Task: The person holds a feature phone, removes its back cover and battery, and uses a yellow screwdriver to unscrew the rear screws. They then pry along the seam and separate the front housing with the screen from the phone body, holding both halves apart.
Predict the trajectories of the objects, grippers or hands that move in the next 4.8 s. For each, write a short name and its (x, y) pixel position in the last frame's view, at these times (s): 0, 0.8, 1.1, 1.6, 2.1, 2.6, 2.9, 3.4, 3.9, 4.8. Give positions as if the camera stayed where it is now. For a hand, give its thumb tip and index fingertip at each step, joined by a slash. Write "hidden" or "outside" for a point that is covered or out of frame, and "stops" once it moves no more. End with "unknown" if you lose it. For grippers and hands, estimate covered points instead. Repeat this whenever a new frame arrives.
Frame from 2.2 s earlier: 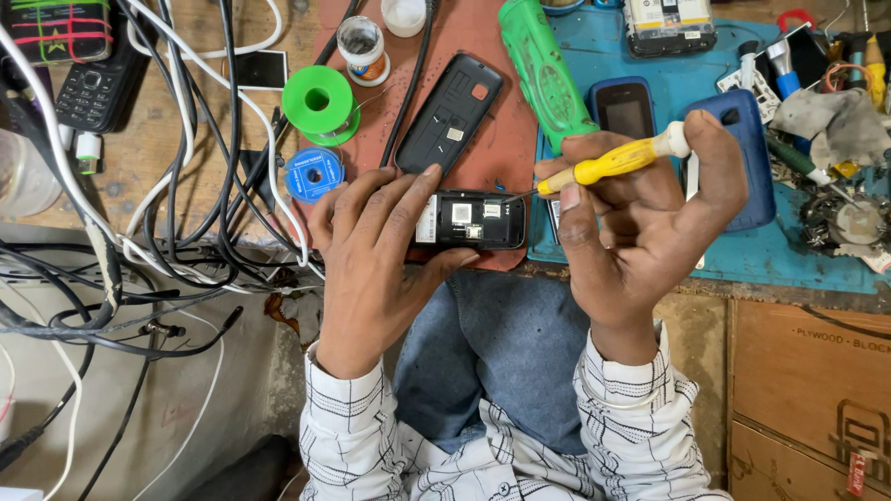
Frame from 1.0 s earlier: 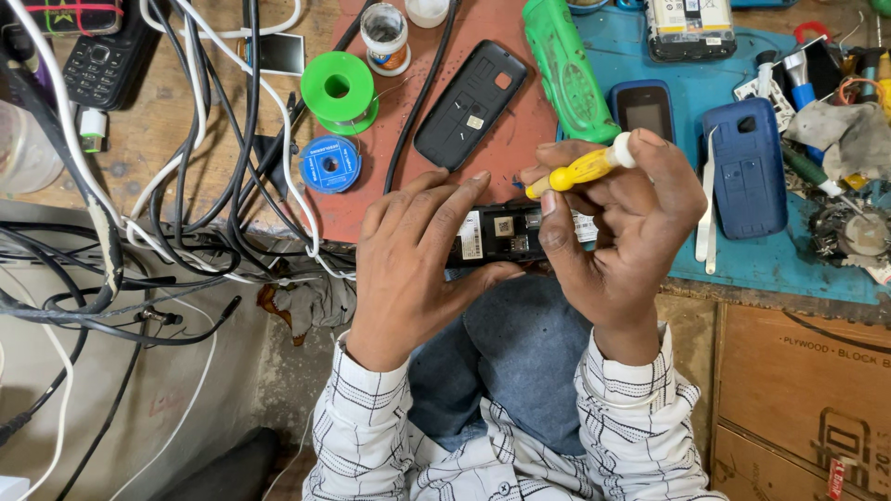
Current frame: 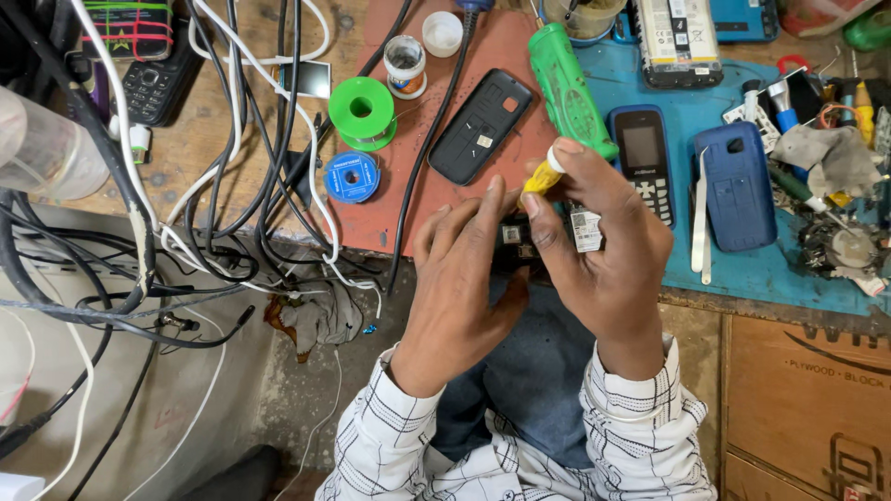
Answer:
black feature phone with blue keypad: (512, 237) (499, 232) (562, 232) (501, 232) (505, 236) (503, 234) (523, 233) (504, 233) (503, 234) (530, 235)
yellow screwdriver: (543, 177) (544, 177) (546, 178) (546, 180) (572, 177) (559, 182) (550, 180) (576, 177) (572, 178) (622, 178)
left hand: (514, 283)/(493, 188) (524, 213)/(503, 202) (518, 221)/(516, 193) (518, 217)/(501, 199) (535, 237)/(507, 189) (534, 239)/(510, 192) (520, 219)/(512, 194) (547, 224)/(506, 185) (540, 225)/(505, 192) (520, 220)/(512, 201)
right hand: (531, 198)/(569, 147) (502, 210)/(581, 136) (533, 201)/(583, 138) (510, 215)/(580, 149) (550, 201)/(633, 140) (534, 207)/(606, 141) (540, 208)/(590, 145) (561, 197)/(643, 146) (559, 198)/(634, 146) (609, 200)/(717, 162)

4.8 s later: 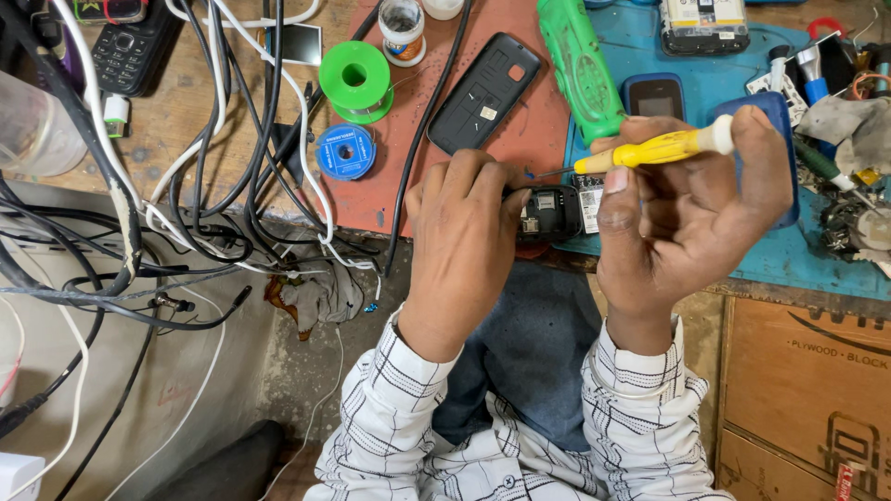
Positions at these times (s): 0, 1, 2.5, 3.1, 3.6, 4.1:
black feature phone with blue keypad: (535, 214) (501, 216) (500, 208) stops
yellow screwdriver: (635, 154) (622, 181) (566, 206) (556, 216) (545, 213) (562, 213)
left hand: (524, 199)/(517, 179) (500, 207)/(472, 133) (507, 247)/(482, 172) stops
right hand: (620, 178)/(740, 136) (603, 202)/(720, 167) (551, 225)/(607, 176) (518, 253)/(584, 194) (550, 231)/(573, 187) (545, 230)/(598, 182)

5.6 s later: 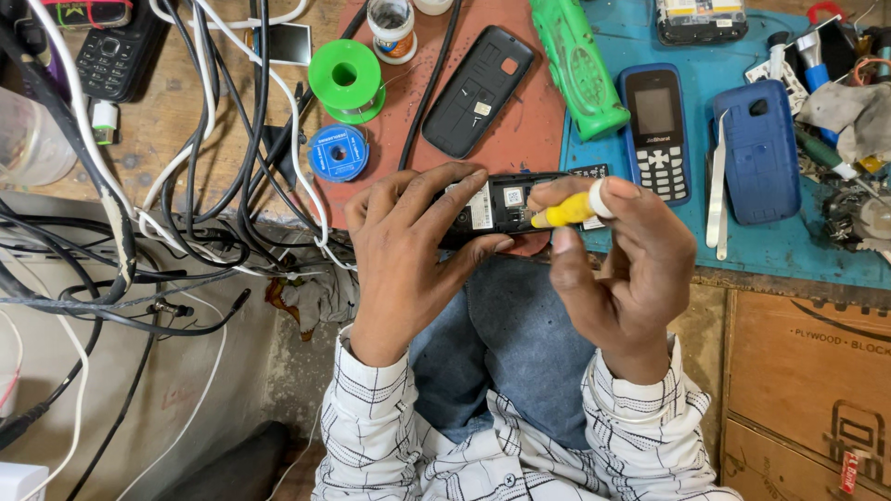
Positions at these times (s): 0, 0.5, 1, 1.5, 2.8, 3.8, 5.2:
black feature phone with blue keypad: (498, 206) (501, 206) (501, 205) (513, 201) (574, 117) (491, 180) (506, 211)
yellow screwdriver: (568, 210) (587, 198) (632, 183) (647, 202) (690, 255) (728, 227) (622, 202)
left hand: (506, 246)/(478, 171) (505, 245)/(480, 170) (511, 251)/(475, 163) (497, 252)/(475, 156) (316, 66)/(422, 20) (492, 160)/(496, 91) (512, 203)/(536, 124)
right hand: (547, 232)/(604, 175) (563, 218)/(646, 162) (608, 206)/(723, 164) (595, 202)/(591, 179) (622, 183)/(674, 173) (722, 201)/(712, 193) (653, 198)/(652, 209)

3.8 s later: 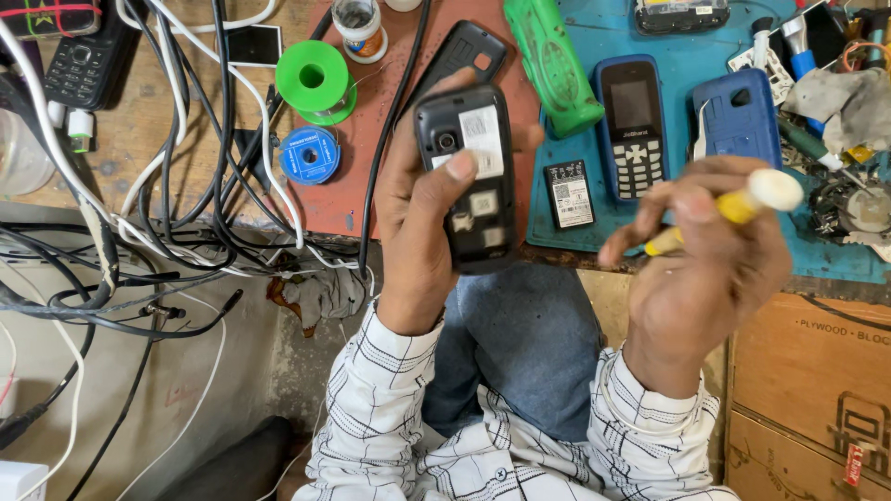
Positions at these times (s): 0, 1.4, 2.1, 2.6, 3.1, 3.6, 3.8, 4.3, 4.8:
black feature phone with blue keypad: (468, 178) (483, 210) (478, 216) (476, 219) (475, 222) (474, 221) (453, 196) (406, 110) (419, 81)
yellow screwdriver: (707, 223) (605, 197) (603, 189) (606, 192) (604, 186) (595, 191) (584, 164) (516, 128) (527, 118)
left hand: (466, 158)/(471, 87) (486, 202)/(513, 120) (478, 197)/(502, 108) (478, 197)/(508, 108) (471, 191)/(505, 104) (478, 186)/(505, 98) (463, 165)/(463, 94) (420, 62)/(447, 31) (446, 86)/(444, 24)
right hand: (698, 197)/(693, 187) (634, 193)/(636, 203) (585, 234)/(634, 186) (598, 194)/(651, 165) (632, 191)/(668, 152) (616, 182)/(629, 166) (590, 173)/(614, 144) (506, 149)/(540, 110) (521, 130)/(537, 112)

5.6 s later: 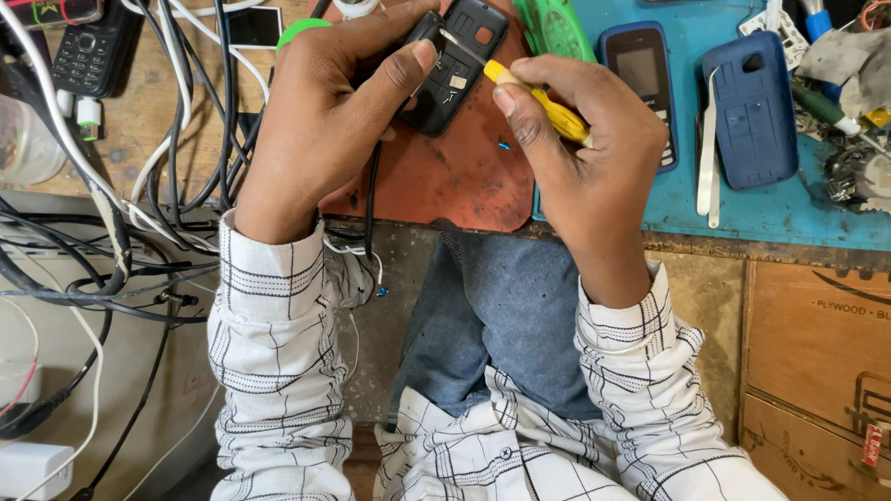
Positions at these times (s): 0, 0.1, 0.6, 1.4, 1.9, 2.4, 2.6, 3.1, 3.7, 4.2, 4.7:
black feature phone with blue keypad: (409, 53) (409, 52) (413, 53) (411, 52) (411, 46) (414, 56) (415, 74) (418, 75) (438, 120) (457, 119) (468, 115)
yellow screwdriver: (518, 88) (505, 80) (501, 83) (508, 90) (506, 90) (508, 96) (519, 105) (520, 87) (709, 51) (613, 160) (611, 156)
left hand: (419, 59)/(433, 11) (421, 56)/(433, 10) (428, 58)/(437, 11) (426, 63)/(435, 18) (423, 56)/(432, 8) (429, 66)/(431, 10) (428, 89)/(429, 26) (426, 102)/(423, 23) (375, 81)/(440, 39) (419, 94)/(430, 27) (480, 104)/(432, 26)
right hand: (517, 98)/(524, 85) (514, 92)/(524, 83) (521, 96)/(530, 116) (505, 113)/(525, 106) (490, 112)/(527, 83) (501, 117)/(522, 92) (505, 114)/(516, 90) (508, 101)/(525, 70) (707, 107)/(703, 69) (554, 190)/(596, 138) (503, 211)/(564, 183)

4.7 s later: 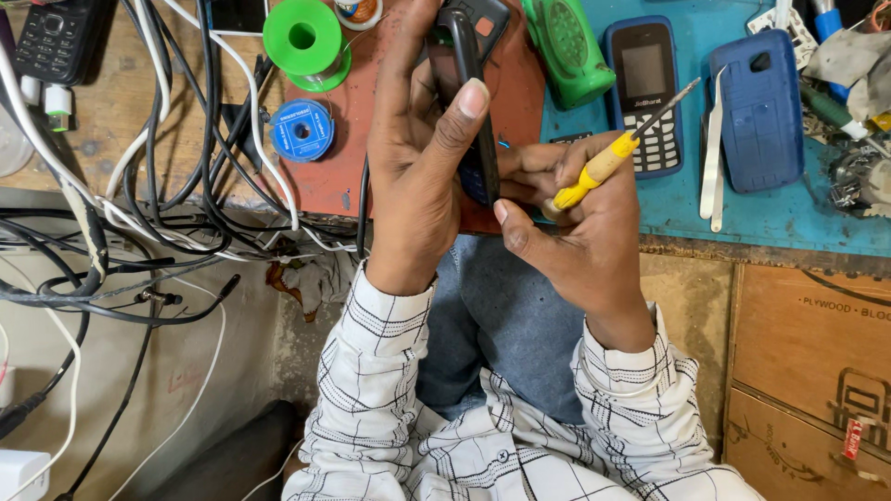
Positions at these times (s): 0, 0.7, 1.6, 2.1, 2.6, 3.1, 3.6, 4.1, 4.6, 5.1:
black feature phone with blue keypad: (466, 111) (486, 119) (497, 127) (482, 131) (472, 132) (498, 142) (541, 116) (536, 119) (534, 128) (529, 122)
yellow screwdriver: (613, 156) (623, 157) (631, 177) (606, 199) (590, 223) (602, 214) (701, 150) (693, 162) (697, 172) (694, 175)
left hand: (479, 100)/(429, 16) (510, 131)/(467, 27) (510, 218)/(453, 61) (498, 210)/(431, 41) (479, 167)/(433, 55) (479, 89)/(468, 41) (480, 158)/(471, 78) (473, 153)/(465, 84) (446, 168)/(452, 126) (487, 218)/(452, 53)
right hand: (500, 211)/(564, 183) (508, 213)/(578, 179) (515, 213)/(582, 192) (503, 218)/(573, 207) (492, 226)/(565, 214) (505, 216)/(571, 210) (585, 202)/(641, 179) (572, 208)/(634, 188) (571, 217)/(634, 197) (563, 214)/(628, 196)

